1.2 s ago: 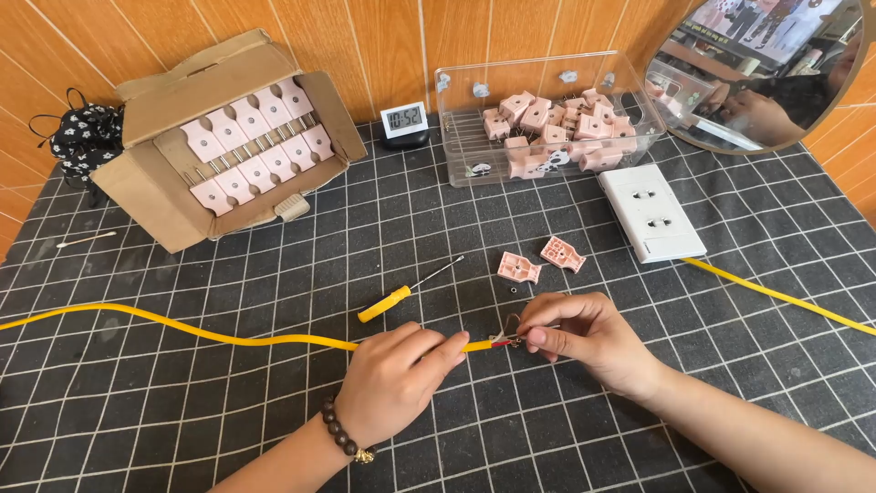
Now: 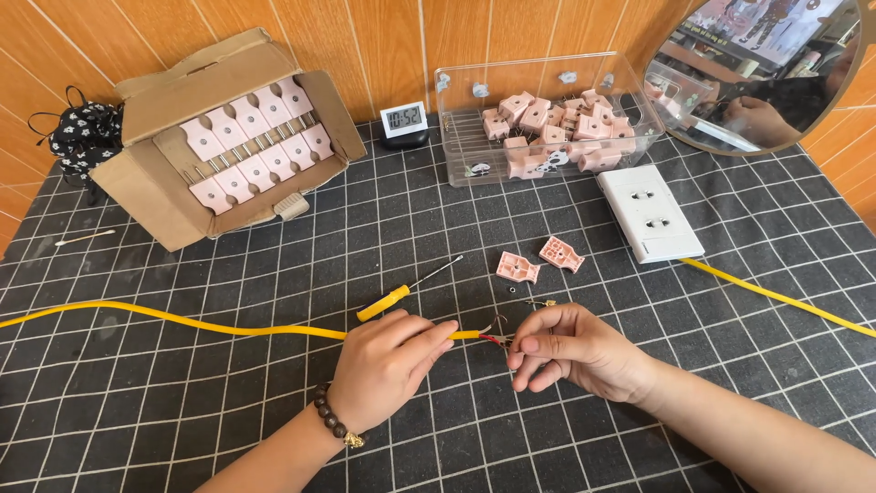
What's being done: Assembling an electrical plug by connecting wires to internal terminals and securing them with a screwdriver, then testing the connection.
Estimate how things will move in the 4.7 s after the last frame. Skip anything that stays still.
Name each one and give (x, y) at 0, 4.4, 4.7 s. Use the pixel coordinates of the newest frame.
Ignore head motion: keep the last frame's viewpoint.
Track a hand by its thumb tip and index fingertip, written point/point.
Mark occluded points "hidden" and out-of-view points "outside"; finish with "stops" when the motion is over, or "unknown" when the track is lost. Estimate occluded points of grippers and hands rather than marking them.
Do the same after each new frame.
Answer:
right hand: (522, 347)/(516, 352) (504, 355)/(505, 361) (503, 355)/(504, 361)

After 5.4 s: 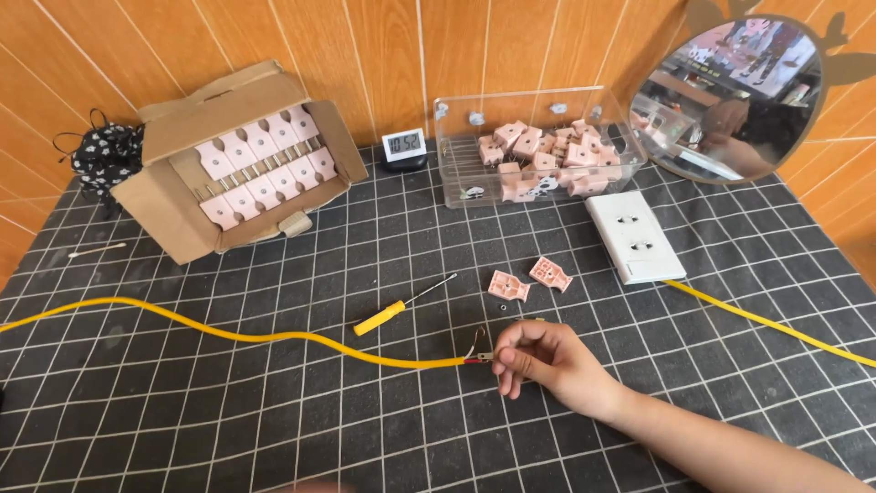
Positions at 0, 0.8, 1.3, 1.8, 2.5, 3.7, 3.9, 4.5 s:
yellow cable with stripped end: (249, 338) (262, 358) (259, 361) (270, 360) (271, 363) (267, 369) (265, 352) (262, 345)
metal plug prong: (486, 357) (493, 361) (492, 355) (524, 319) (526, 317) (526, 319) (526, 318) (508, 331)
left hand: (380, 492)/(393, 447) (431, 368)/(436, 356) (444, 356)/(452, 342) (452, 374)/(458, 359) (450, 374)/(457, 364) (438, 364)/(446, 357) (434, 359)/(437, 339) (390, 318)/(404, 302)
right hand: (501, 357)/(500, 365) (527, 321)/(517, 307) (502, 359)/(499, 353) (529, 322)/(524, 319) (537, 322)/(526, 313) (534, 323)/(524, 314) (533, 324)/(524, 315) (516, 336)/(509, 328)

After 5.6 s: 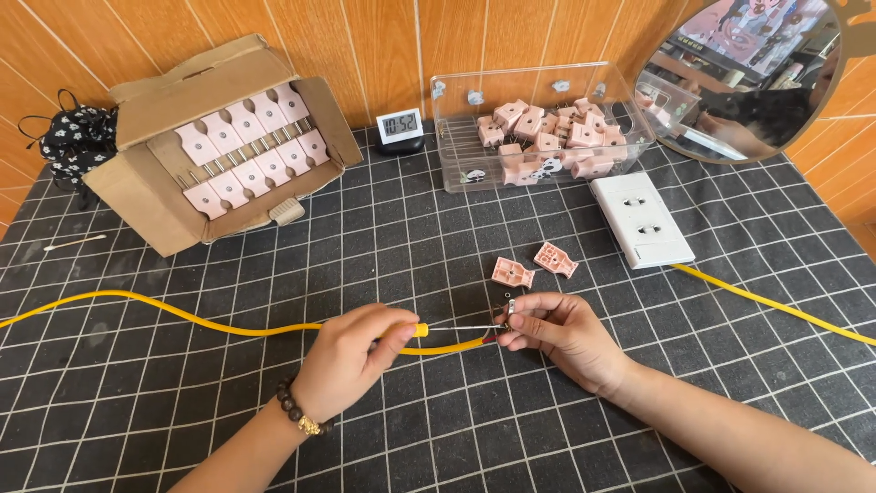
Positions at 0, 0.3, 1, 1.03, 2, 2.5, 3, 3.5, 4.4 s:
yellow-handled screwdriver: (422, 330) (422, 334) (430, 343) (429, 340) (409, 369) (415, 385) (415, 388) (419, 401) (419, 404)
metal plug prong: (509, 315) (508, 316) (507, 315) (507, 315) (514, 312) (527, 312) (512, 311) (516, 327) (517, 337)
metal plug prong: hidden hidden hidden hidden hidden hidden (530, 305) (523, 323) (524, 335)
left hand: (410, 335)/(418, 319) (413, 343)/(417, 317) (423, 357)/(424, 355) (426, 358)/(425, 344) (444, 373)/(402, 352) (432, 349)/(447, 331) (431, 352)/(439, 346) (427, 357)/(447, 356) (424, 360)/(450, 360)
right hand: (517, 323)/(509, 311) (517, 323)/(507, 310) (514, 323)/(505, 315) (514, 323)/(504, 315) (517, 317)/(512, 314) (533, 314)/(527, 312) (535, 318)/(533, 298) (518, 329)/(507, 328) (522, 333)/(511, 324)

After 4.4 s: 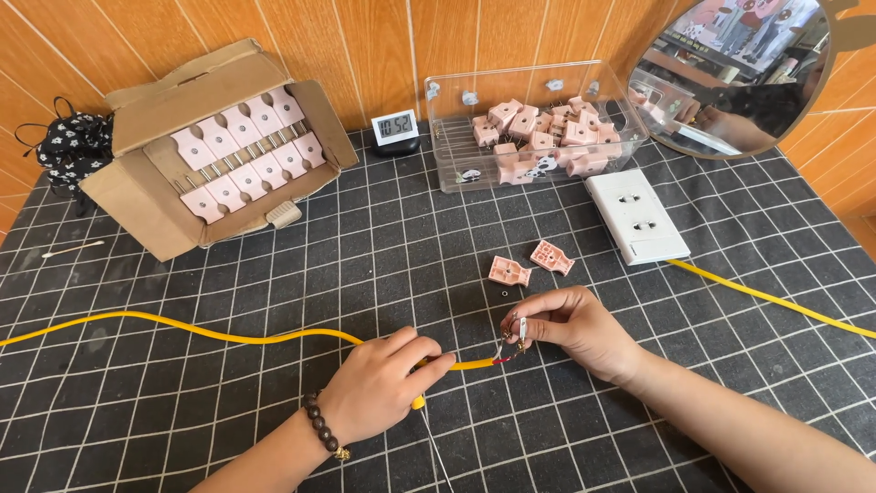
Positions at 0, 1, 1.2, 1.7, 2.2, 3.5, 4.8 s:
yellow cable with stripped end: (260, 341) (258, 344) (260, 343) (259, 342) (259, 344) (253, 346) (252, 360)
yellow-handled screwdriver: (418, 403) (409, 327) (416, 320) (421, 335) (428, 338) (424, 319) (384, 301)
metal plug prong: (515, 334) (517, 312) (517, 313) (514, 325) (514, 324) (514, 323) (470, 282)
metal plug prong: (521, 331) (516, 302) (517, 302) (513, 314) (510, 312) (509, 312) (477, 274)
left hand: (422, 359)/(448, 358) (418, 346)/(398, 309) (412, 334)/(411, 319) (411, 333)/(414, 336) (421, 357)/(434, 340) (413, 331)/(421, 311) (440, 364)/(447, 353)
right hand: (519, 330)/(508, 321) (522, 305)/(514, 302) (520, 305)/(513, 302) (511, 311)/(508, 315) (511, 310)/(507, 316) (509, 309)/(504, 313) (541, 275)/(534, 269)

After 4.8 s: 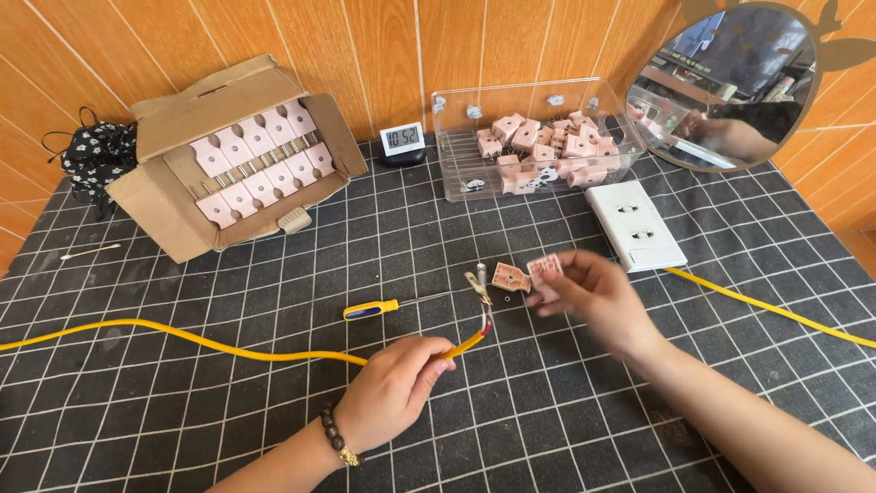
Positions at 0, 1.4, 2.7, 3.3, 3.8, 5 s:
yellow cable with stripped end: (266, 356) (263, 378) (259, 353) (258, 376) (253, 392) (250, 400)
pink plug casing half: (546, 274) (509, 314) (498, 332) (495, 344) (480, 378) (487, 390)
metal plug prong: (475, 285) (504, 304) (489, 310) (485, 323) (476, 353) (469, 370)
metal plug prong: (482, 278) (519, 298) (505, 309) (501, 320) hidden (483, 365)
left hand: (446, 364)/(452, 354) (437, 367)/(460, 344) (462, 374)/(469, 339) (473, 393)/(481, 373) (468, 367)/(476, 356) (498, 283)/(507, 282)
right hand: (543, 280)/(536, 275) (502, 322)/(486, 318) (500, 330)/(476, 320) (495, 339)/(473, 328) (474, 375)/(456, 383) (481, 393)/(468, 395)

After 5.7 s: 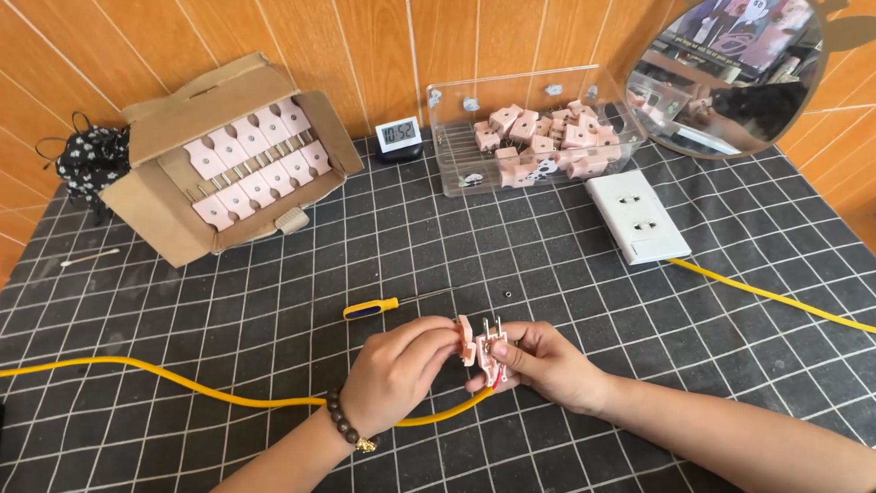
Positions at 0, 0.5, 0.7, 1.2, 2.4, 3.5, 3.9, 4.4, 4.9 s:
pink plug casing half: (491, 356) (493, 349) (494, 349) (493, 353) (495, 344) (479, 345) (485, 354) (495, 375) (500, 364)
pink plug casing half: (465, 340) (467, 342) (466, 341) (462, 352) (485, 345) (466, 349) (473, 360) (481, 380) (486, 364)
metal plug prong: (486, 330) (493, 322) (494, 320) (489, 326) (479, 319) (454, 318) (465, 328) (475, 347) hidden
metal plug prong: (498, 327) (505, 321) (506, 318) (503, 324) (491, 317) (467, 318) (479, 328) (490, 352) hidden
left hand: (453, 343)/(459, 336) (454, 345)/(456, 338) (451, 348)/(456, 330) (464, 377)/(467, 325) (487, 375)/(486, 344) (465, 342)/(464, 345) (473, 353)/(471, 353) (477, 376)/(475, 363) (476, 369)/(462, 354)
right hand: (493, 349)/(469, 355) (498, 341)/(473, 353) (500, 339)/(479, 352) (497, 344)/(471, 347) (481, 367)/(463, 342) (519, 304)/(510, 293) (505, 303)/(507, 303) (493, 367)/(484, 377) (486, 392)/(492, 371)

